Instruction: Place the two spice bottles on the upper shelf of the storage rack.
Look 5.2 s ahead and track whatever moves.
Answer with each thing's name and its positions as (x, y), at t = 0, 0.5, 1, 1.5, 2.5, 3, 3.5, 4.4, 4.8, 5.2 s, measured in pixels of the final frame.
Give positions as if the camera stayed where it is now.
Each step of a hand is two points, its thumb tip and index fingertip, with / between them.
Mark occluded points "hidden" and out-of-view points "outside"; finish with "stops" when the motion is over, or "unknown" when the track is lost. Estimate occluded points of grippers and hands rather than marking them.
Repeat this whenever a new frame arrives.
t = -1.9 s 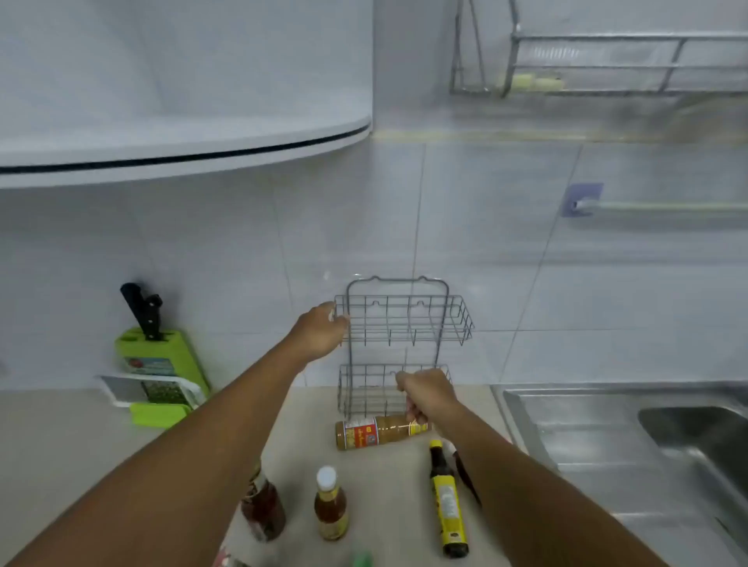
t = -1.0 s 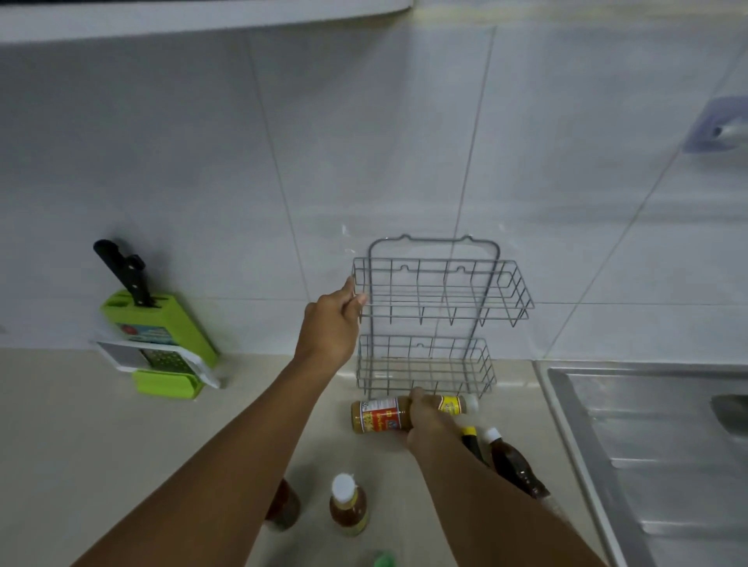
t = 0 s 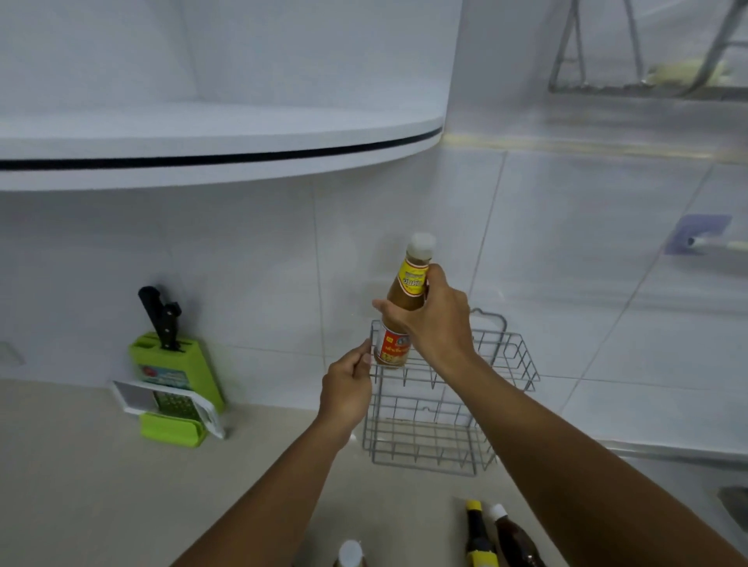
tall tan soybean paste bottle: (404, 304) (389, 315) (386, 317) (392, 320) stops
yellow-capped Maggi sauce bottle: (479, 545) (479, 545) (479, 545) outside (514, 443) (465, 308) (450, 331) (431, 346) (431, 345) (423, 332)
white-capped brown fish sauce bottle: (517, 544) (517, 544) (517, 544) (517, 544) (563, 456) (511, 299) (481, 330) (459, 335) (457, 336) (457, 330)
left hand: (365, 353)/(371, 339) (362, 352)/(373, 340) (361, 391)/(373, 400) (497, 498)/(491, 500) (545, 439)/(522, 407) (493, 316)/(471, 281) (476, 331)/(449, 304) (432, 315)/(447, 279) (431, 319)/(452, 277) (419, 331)/(440, 297)
right hand: (374, 301)/(411, 280) (355, 315)/(397, 292) (389, 348)/(415, 307) (524, 486)/(526, 471) (549, 451)/(556, 420) (503, 306)/(521, 277) (477, 339)/(486, 306) (460, 349)/(463, 309) (455, 351)/(457, 313) (460, 363)/(492, 314)

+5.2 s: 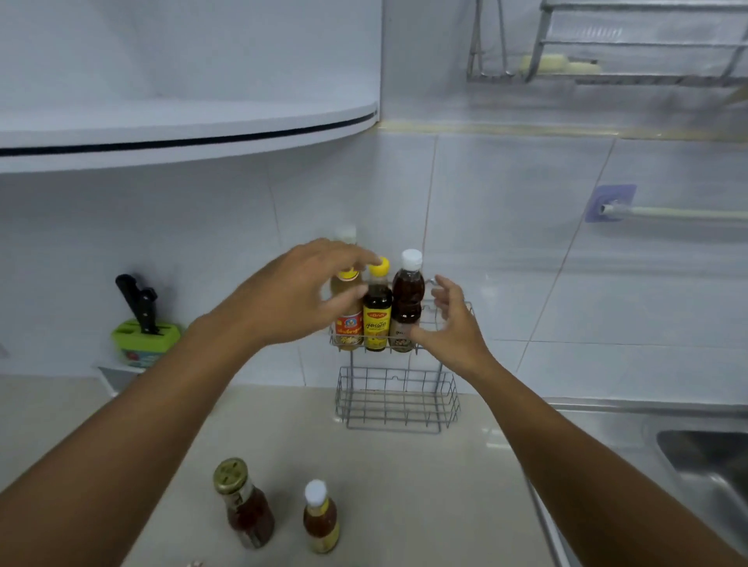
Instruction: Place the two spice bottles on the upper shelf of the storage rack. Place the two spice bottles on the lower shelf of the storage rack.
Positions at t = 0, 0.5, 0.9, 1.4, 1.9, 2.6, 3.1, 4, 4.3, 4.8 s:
gold-capped ketchup bottle: (245, 506) (245, 506) (233, 509) (194, 475) (213, 407) (301, 382) (355, 393) (348, 384) (341, 389) (340, 389)
left hand: (351, 294)/(368, 264) (195, 517)/(236, 468) (246, 556)/(250, 526) (198, 514)/(220, 484) (241, 425)/(233, 408) (325, 397)/(319, 377) (344, 444)/(343, 363) (325, 419)/(332, 422) (326, 416)/(338, 418) (315, 415)/(319, 402)
right hand: (405, 329)/(433, 285) (254, 469)/(243, 432) (216, 500)/(213, 462) (219, 448)/(197, 420) (228, 333)/(242, 335) (321, 304)/(331, 337) (351, 399)/(362, 374) (347, 392)/(355, 369) (341, 386)/(351, 365) (345, 395)/(357, 372)

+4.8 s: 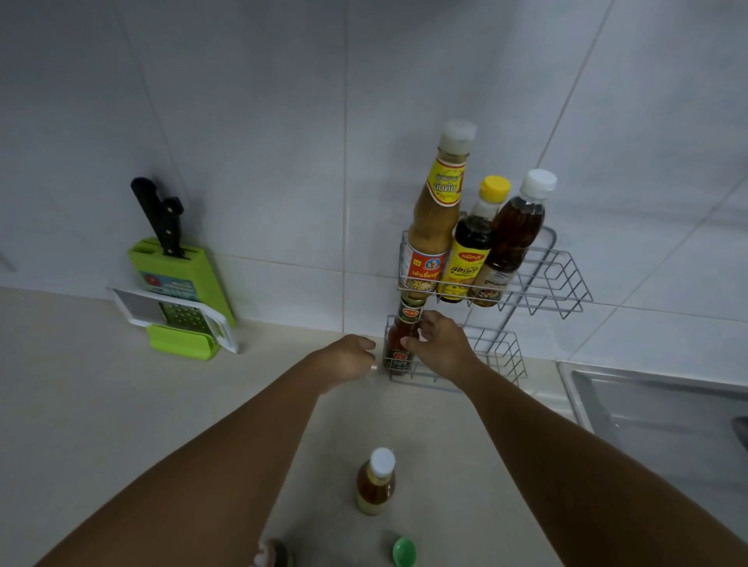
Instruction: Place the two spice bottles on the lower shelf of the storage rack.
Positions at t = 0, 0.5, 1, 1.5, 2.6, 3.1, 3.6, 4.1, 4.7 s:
small white-capped chili sauce bottle: (376, 482) (376, 482) (382, 451) (465, 375) (491, 360) (462, 342) (436, 343) stops
left hand: (369, 362)/(370, 347) (340, 428)/(364, 398) (401, 514)/(405, 444) (451, 417)/(456, 372) (426, 417)/(408, 333) (390, 384)/(387, 354) (395, 378)/(403, 363) (393, 374)/(378, 345) (389, 381)/(376, 344)
right hand: (405, 343)/(416, 318) (387, 500)/(366, 443) (410, 435)/(414, 425) (540, 357)/(525, 380) (500, 356)/(499, 355) (456, 349)/(471, 328) (430, 343)/(442, 326) (427, 368)/(437, 321) (435, 354)/(448, 329)

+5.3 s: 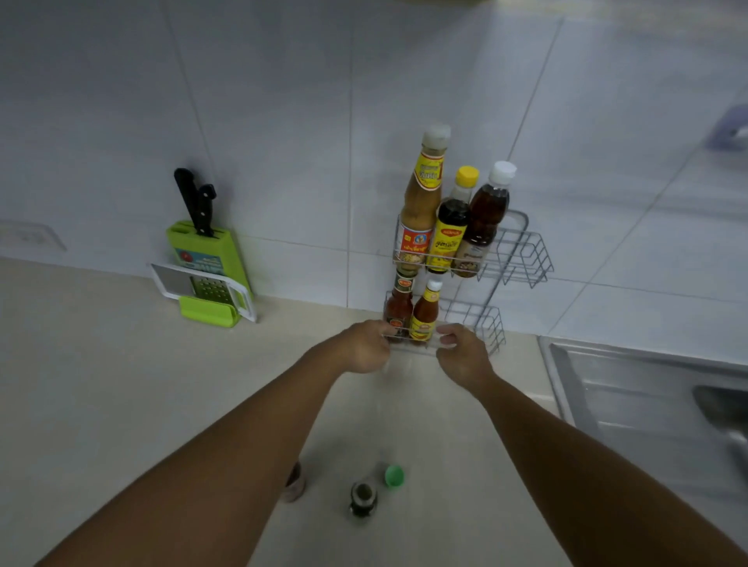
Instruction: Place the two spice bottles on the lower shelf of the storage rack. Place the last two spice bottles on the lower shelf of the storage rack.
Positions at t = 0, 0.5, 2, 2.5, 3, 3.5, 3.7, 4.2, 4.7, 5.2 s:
small green bottle with green flip cap: (363, 500) (365, 508) (557, 557) (475, 471) (471, 339) (464, 313) (460, 315) (448, 326) stops
left hand: (384, 349)/(395, 330) (346, 554)/(363, 480) (582, 564)/(559, 535) (480, 490)/(470, 436) (426, 370)/(413, 311) (369, 333)/(372, 316) (379, 335)/(388, 317) (385, 333)/(396, 316) (371, 336)/(376, 319) (269, 433)/(295, 410)
right hand: (444, 353)/(440, 334) (393, 509)/(383, 489) (580, 468)/(537, 452) (492, 405)/(489, 422) (467, 324)/(469, 324) (452, 313)/(460, 313) (449, 317)/(457, 313) (440, 329)/(450, 320) (453, 351)/(463, 320) (390, 416)/(372, 393)

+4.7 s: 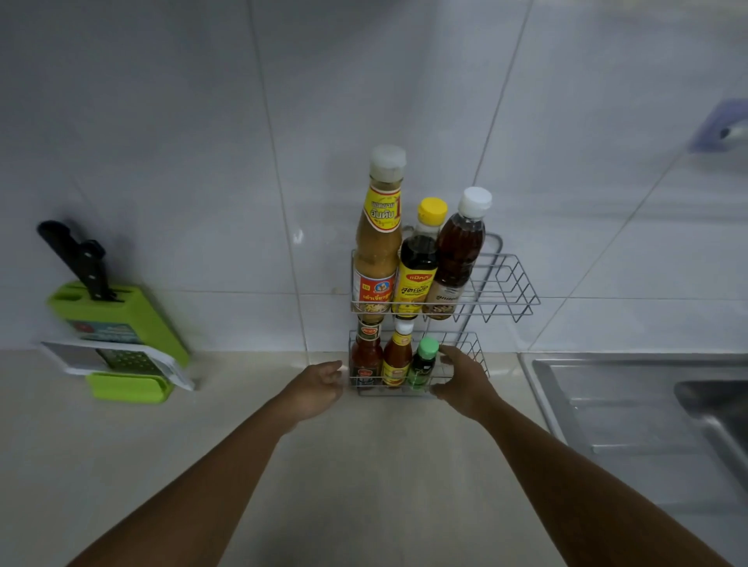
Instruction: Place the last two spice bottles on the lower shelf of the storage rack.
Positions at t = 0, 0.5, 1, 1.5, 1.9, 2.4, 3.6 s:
dark sauce bottle with red-and-white cap: outside outside outside outside outside (463, 566) (470, 353)
left hand: (334, 391)/(338, 365) (216, 555)/(249, 509) outside outside outside outside/(462, 537) (385, 390)/(353, 355)
right hand: (431, 391)/(437, 351) (369, 505)/(343, 480) outside outside/(372, 553) (518, 535)/(480, 534) (527, 477)/(513, 492) (459, 357)/(468, 344)

